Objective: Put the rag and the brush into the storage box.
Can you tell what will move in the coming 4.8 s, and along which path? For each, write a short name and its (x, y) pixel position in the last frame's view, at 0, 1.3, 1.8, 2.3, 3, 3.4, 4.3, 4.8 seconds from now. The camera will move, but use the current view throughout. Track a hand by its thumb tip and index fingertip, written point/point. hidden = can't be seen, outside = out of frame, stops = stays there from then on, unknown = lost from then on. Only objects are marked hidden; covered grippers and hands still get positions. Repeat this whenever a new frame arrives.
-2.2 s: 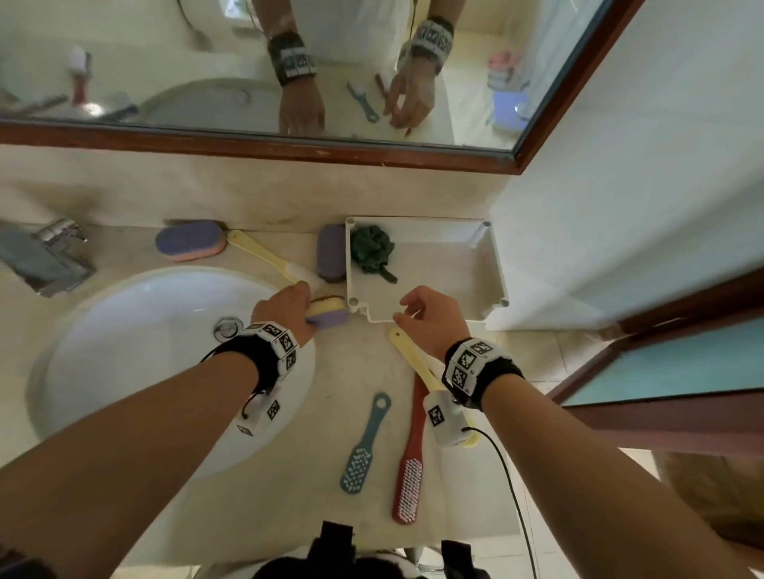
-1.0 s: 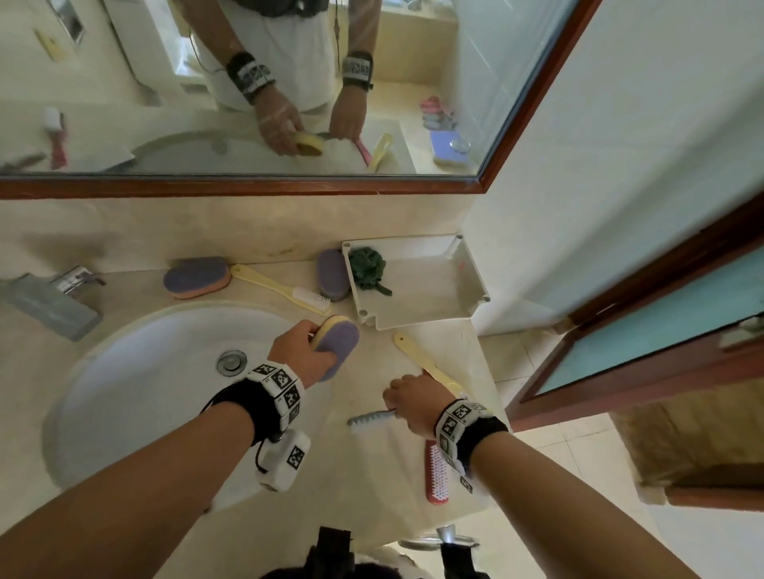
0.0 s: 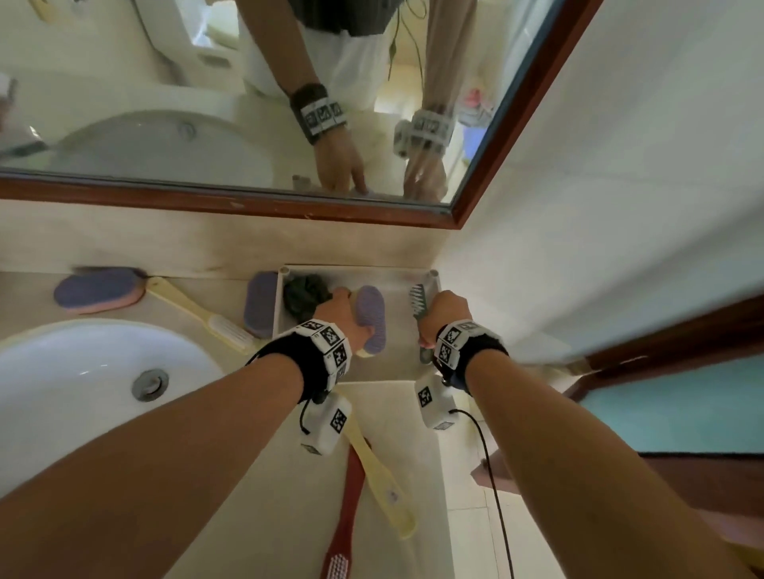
purple and yellow sponge: (369, 319) (342, 302) (344, 314) stops
long red brush: (347, 513) (347, 513) (347, 513) (347, 525) (299, 493) (281, 347) (389, 337) (403, 347)
long yellow brush: (377, 472) (377, 472) (377, 472) (381, 456) (380, 485) (399, 390) (417, 338) (419, 335)
left hand: (374, 328)/(348, 299) (348, 352)/(357, 326) (331, 414)/(343, 400) (325, 519)/(357, 507) (265, 498)/(269, 492) (260, 373)/(251, 388) (394, 335)/(385, 341) (405, 347)/(398, 357)
right hand: (422, 325)/(430, 323) (399, 351)/(413, 352) (374, 410)/(385, 399) (381, 495)/(384, 448) (386, 496)/(372, 480) (398, 406)/(406, 403) (423, 326)/(429, 327) (423, 322)/(423, 329)

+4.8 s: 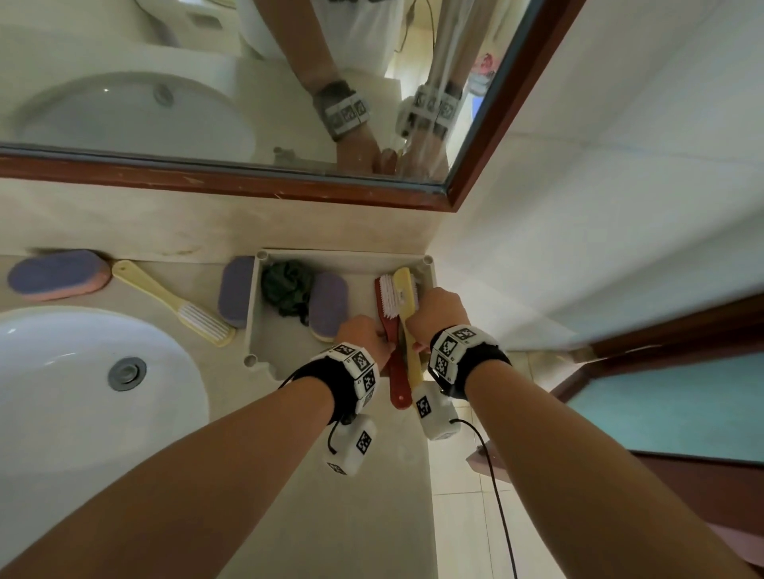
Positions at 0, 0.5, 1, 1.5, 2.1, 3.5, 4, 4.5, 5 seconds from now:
purple and pink sponge: (59, 275) (59, 275) (59, 275) (59, 275) (62, 269) (182, 276) (320, 289) (337, 290) (327, 304)
long yellow brush: (173, 302) (173, 302) (173, 302) (173, 302) (164, 295) (312, 320) (401, 342) (409, 334) (407, 337)
left hand: (395, 341)/(387, 352) (381, 332)/(377, 320) (265, 313)/(268, 301) (73, 310)/(81, 295) (60, 305)/(49, 255) (189, 305)/(174, 275) (346, 310)/(301, 285) (359, 306)/(318, 269) (326, 290)/(307, 270)
right hand: (414, 314)/(414, 322) (411, 318)/(420, 328) (346, 305)/(351, 310) (177, 324)/(189, 332) (191, 331)/(201, 316) (318, 282)/(359, 254) (399, 294)/(420, 270) (403, 295)/(411, 299) (402, 283)/(410, 275)

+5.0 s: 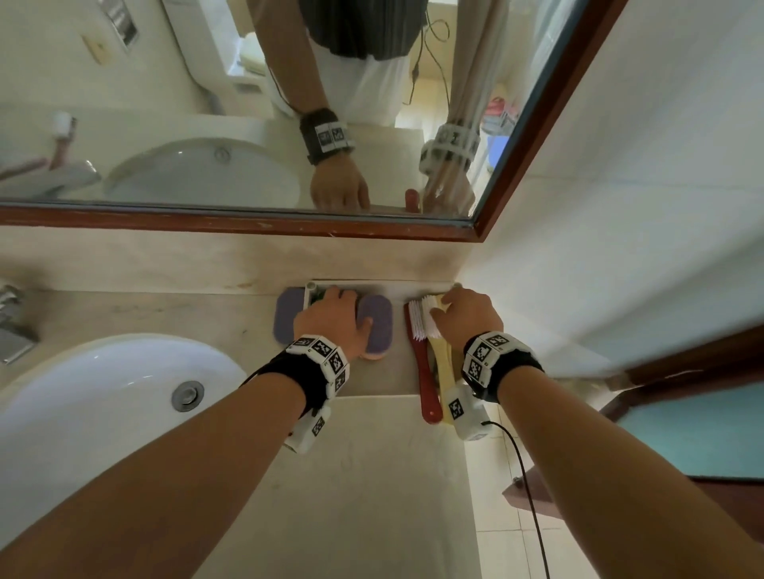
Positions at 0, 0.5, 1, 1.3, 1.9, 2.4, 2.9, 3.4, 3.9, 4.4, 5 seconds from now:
purple sponge: (289, 314) (289, 314) (289, 314) (285, 307) (237, 321) (85, 352) outside outside outside (212, 424) (346, 352)
long red brush: outside outside outside outside outside outside outside outside outside (94, 381) (225, 317)
left hand: (369, 314)/(351, 297) (218, 304)/(210, 286) (148, 330)/(152, 314) (141, 335)/(148, 320) (111, 354)/(117, 336) outside outside outside outside (8, 439)/outside (193, 330)/(208, 327)
right hand: (436, 307)/(442, 299) (330, 307)/(334, 302) (243, 331)/(272, 315) (243, 341)/(270, 324) (213, 343)/(242, 315) (37, 389)/(90, 342) outside outside outside (174, 476)/(227, 407) (318, 392)/(360, 358)

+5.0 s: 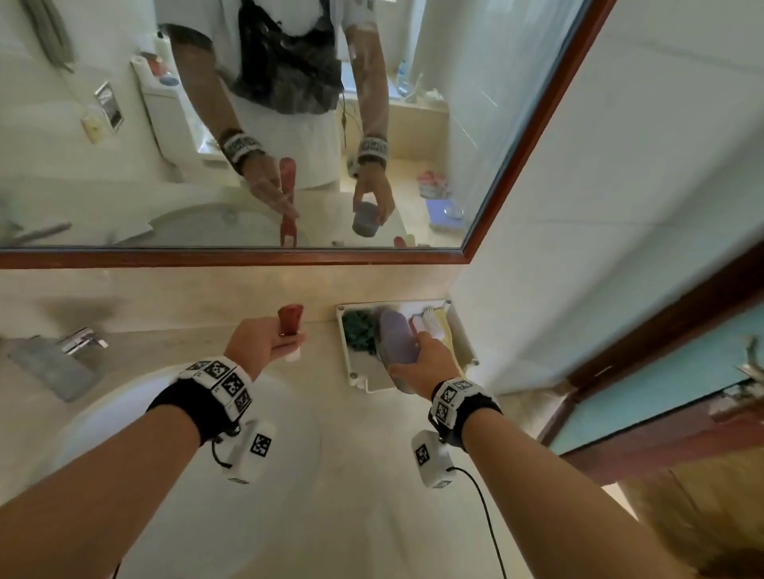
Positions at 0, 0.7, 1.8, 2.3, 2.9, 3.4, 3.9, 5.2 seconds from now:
purple sponge: (396, 340) (363, 339) (362, 351) stops
long red brush: (290, 331) (294, 365) (327, 352) (419, 351) (425, 358) (427, 365) stops
left hand: (292, 330)/(298, 329) (310, 366)/(294, 341) (337, 365)/(329, 342) (426, 360)/(428, 354) (435, 361)/(427, 354) (385, 337)/(386, 340) (134, 427)/(132, 412) outside
right hand: (387, 366)/(406, 344) (354, 349)/(376, 326) (372, 353)/(377, 348) (463, 332)/(458, 333) (471, 341)/(469, 354) (452, 326)/(446, 326) (234, 368)/(240, 358) outside

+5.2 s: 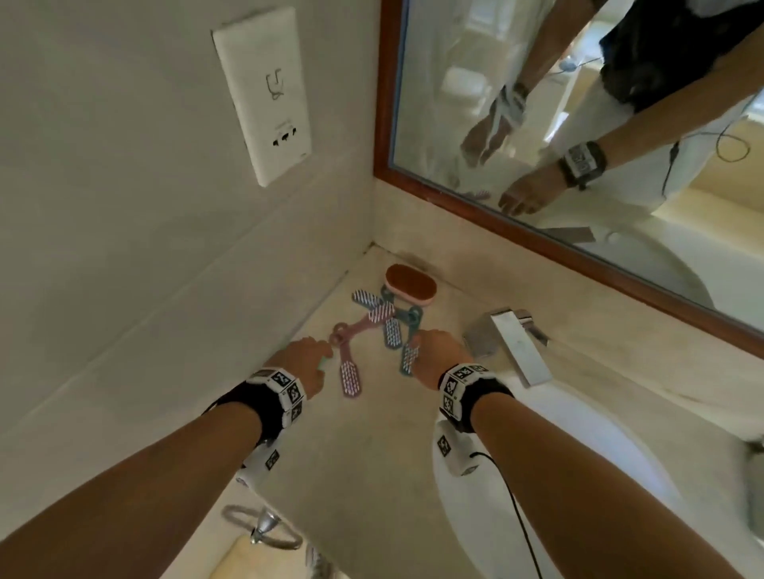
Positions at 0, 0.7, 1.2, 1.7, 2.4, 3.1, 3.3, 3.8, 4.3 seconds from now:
small pink brush: (347, 363) (362, 380) (363, 378) (394, 322) outside outside outside outside outside
small teal brush: (411, 344) (413, 385) (419, 402) (466, 353) outside outside outside outside outside
left hand: (323, 369)/(330, 351) (351, 374)/(361, 366) (358, 367)/(367, 369) (392, 321)/(391, 318) outside/(723, 375) outside outside outside outside
right hand: (416, 357)/(414, 349) (420, 387)/(417, 374) (421, 401)/(430, 392) (470, 358)/(469, 366) outside outside outside outside outside

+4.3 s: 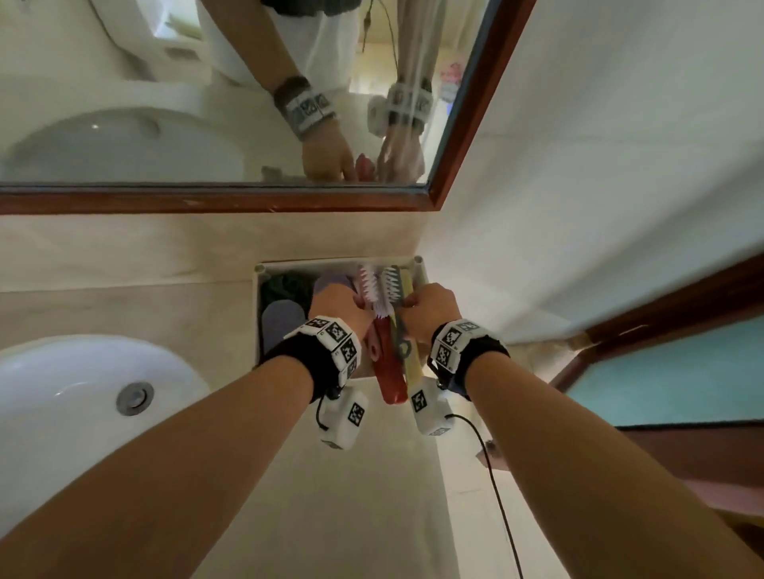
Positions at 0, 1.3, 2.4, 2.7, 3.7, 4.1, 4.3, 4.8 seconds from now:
left hand: (371, 308)/(365, 324) outside outside outside outside outside outside outside
right hand: (403, 312)/(407, 322) outside/(18, 334) outside outside outside outside outside outside

